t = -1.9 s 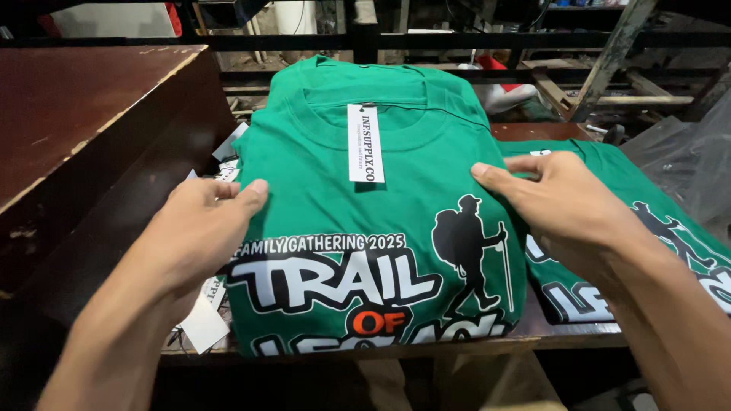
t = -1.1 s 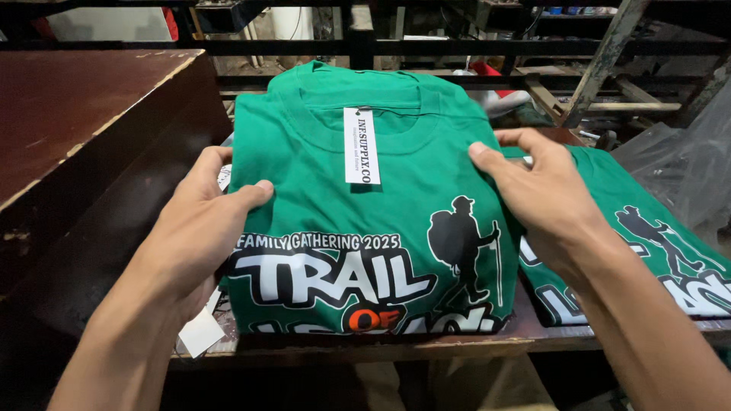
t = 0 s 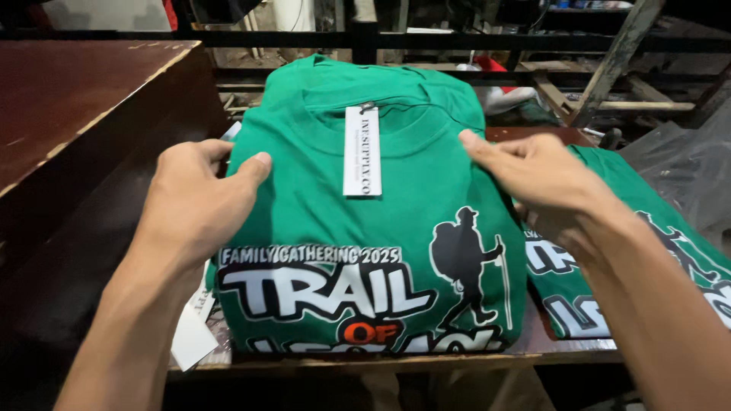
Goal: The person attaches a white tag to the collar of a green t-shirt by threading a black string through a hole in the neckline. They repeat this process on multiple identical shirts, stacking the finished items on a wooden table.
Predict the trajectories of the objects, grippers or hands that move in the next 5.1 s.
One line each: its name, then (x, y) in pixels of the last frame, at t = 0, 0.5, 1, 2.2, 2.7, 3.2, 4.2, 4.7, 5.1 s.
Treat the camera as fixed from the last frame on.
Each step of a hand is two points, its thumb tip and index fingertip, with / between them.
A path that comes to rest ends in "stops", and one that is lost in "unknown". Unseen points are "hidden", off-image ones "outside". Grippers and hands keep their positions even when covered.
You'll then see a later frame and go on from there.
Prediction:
green printed t-shirt: (368, 234) (371, 228) (380, 223) (620, 248) (610, 256) (609, 256) (607, 251) (604, 253) (611, 250)
left hand: (264, 159)/(232, 146) (269, 181)/(276, 182) (282, 158)/(287, 174) (511, 192)/(489, 183) (506, 175)/(481, 170) (492, 141)/(490, 135) (503, 163)/(497, 153) (595, 197)/(558, 174) (581, 191)/(569, 174)
right hand: (463, 135)/(471, 187) (461, 145)/(433, 175) (496, 147)/(466, 142) (680, 177)/(661, 166) (651, 159)/(645, 173) (627, 156)/(633, 151) (615, 160)/(614, 147) (619, 166)/(618, 151) (631, 177)/(628, 175)

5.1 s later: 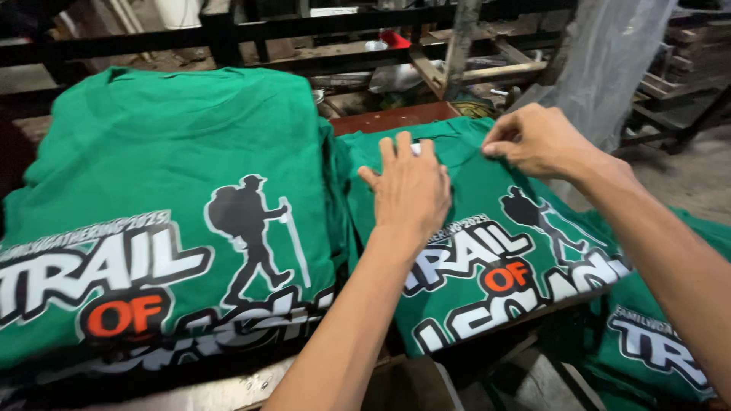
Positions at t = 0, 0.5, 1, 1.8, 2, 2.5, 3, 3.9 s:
left hand: (440, 177)/(428, 160) (436, 154)/(431, 148) (430, 153)/(428, 150) (430, 153)/(414, 136) (427, 156)/(400, 137) (418, 155)/(388, 137) (411, 168)/(415, 169) (390, 170)/(363, 140)
right hand: (490, 152)/(488, 150) (442, 141)/(435, 146) (434, 121)/(436, 140) (431, 151)/(442, 159) (441, 151)/(449, 161) (430, 146)/(443, 154) (452, 160)/(452, 160) (479, 126)/(475, 102)

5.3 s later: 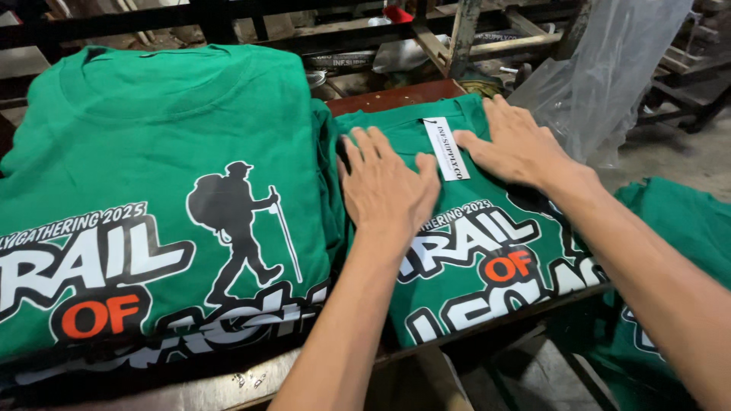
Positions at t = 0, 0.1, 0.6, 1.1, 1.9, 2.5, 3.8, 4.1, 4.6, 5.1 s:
green printed t-shirt: (474, 217) (473, 211) (474, 213) (478, 214) (459, 211) (463, 213) stops
left hand: (423, 164)/(372, 132) (412, 158)/(361, 131) (439, 203)/(376, 169) (415, 187)/(349, 172) (434, 216)/(384, 195) (420, 195)/(361, 162) (418, 174)/(364, 141) (406, 156)/(358, 132) (419, 172)/(371, 136) (440, 184)/(432, 160)
right hand: (454, 132)/(485, 101) (452, 128)/(482, 107) (479, 165)/(494, 136) (522, 204)/(553, 167) (282, 114)/(279, 122) (432, 108)/(414, 106) (477, 138)/(473, 116) (474, 128)/(476, 109) (464, 131)/(477, 105) (476, 167)/(469, 140)

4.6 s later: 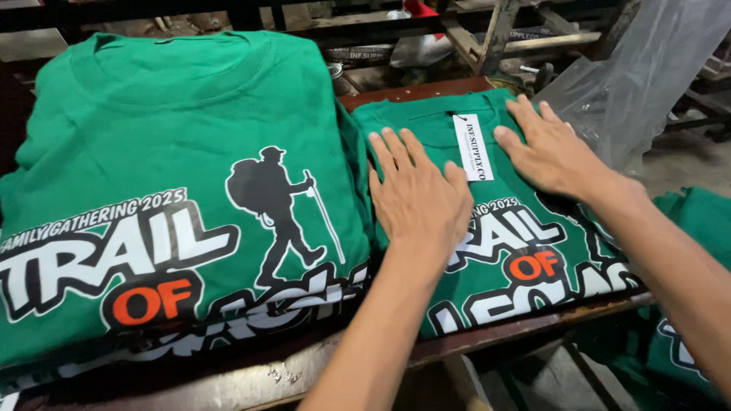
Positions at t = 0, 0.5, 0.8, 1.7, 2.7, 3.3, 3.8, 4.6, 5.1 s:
green printed t-shirt: (188, 188) (188, 188) (188, 188) (188, 188) (188, 188) (188, 188) (194, 185) (202, 185) (227, 200)
left hand: (452, 173)/(403, 135) (477, 185)/(469, 161) (475, 188)/(453, 152) (478, 195)/(455, 141) (487, 198)/(425, 157) (257, 121)/(266, 104) outside outside/(21, 243) (35, 197)/(31, 220)
right hand: (498, 133)/(510, 107) (511, 169)/(504, 141) (507, 159)/(501, 142) (489, 127)/(493, 135) (508, 165)/(516, 144) (386, 169)/(386, 173) (316, 221)/(336, 223) (294, 178)/(308, 195) (280, 120)/(303, 160)

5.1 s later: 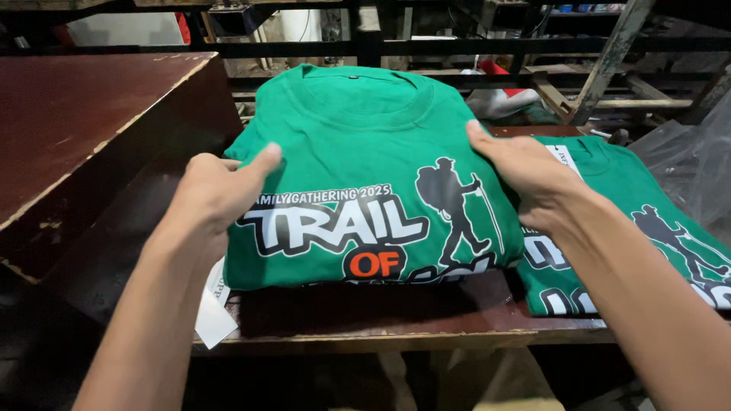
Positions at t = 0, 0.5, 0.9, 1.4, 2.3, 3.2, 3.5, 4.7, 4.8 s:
green printed t-shirt: (371, 185) (369, 218) (377, 236) (376, 257) (373, 258) (371, 246) (363, 237) (372, 233) (372, 233)
left hand: (278, 154)/(254, 173) (260, 157)/(249, 182) (286, 185)/(284, 191) (271, 121)/(254, 132) (276, 125)/(250, 137) (303, 123)/(308, 128) (197, 193)/(195, 212) (225, 137)/(242, 158) (232, 132)/(245, 150)
right hand: (453, 122)/(452, 156) (475, 161)/(483, 165) (477, 161)/(467, 181) (453, 120)/(455, 121) (457, 125)/(465, 130) (401, 130)/(404, 133) (390, 107)/(391, 110) (367, 139)/(370, 147) (366, 138)/(368, 143)

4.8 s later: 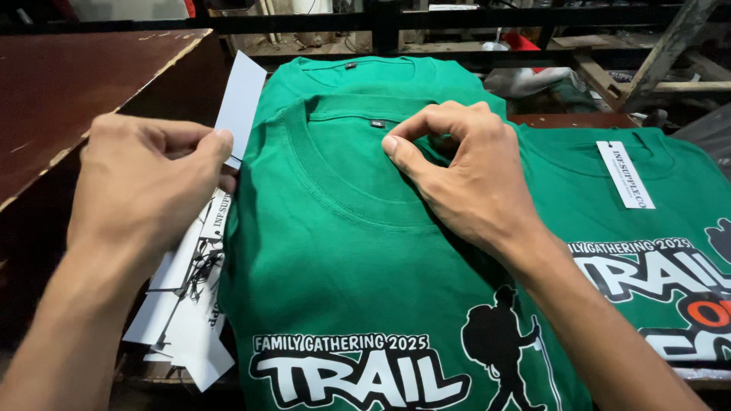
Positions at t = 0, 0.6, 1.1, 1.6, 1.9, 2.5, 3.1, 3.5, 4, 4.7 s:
white hang tag with black string: (239, 110) (369, 147) (386, 145) (394, 145) (385, 167) (401, 180) (397, 182) (359, 192) (326, 194) (314, 338)
left hand: (222, 137)/(240, 157) (354, 173)/(345, 150) (300, 142)/(311, 136) (260, 136)/(236, 133) (285, 142)/(273, 130) (339, 155)/(308, 123) (362, 169)/(351, 168) (303, 190)/(309, 196) (269, 177)/(295, 159) (352, 164)/(357, 149)
right hand: (387, 144)/(389, 149) (398, 119)/(405, 116) (404, 131)/(416, 116) (413, 131)/(421, 115) (408, 149)/(433, 169) (335, 121)/(336, 172) (376, 117)/(358, 119) (370, 153)/(363, 163) (365, 156)/(379, 160) (359, 149)/(394, 129)

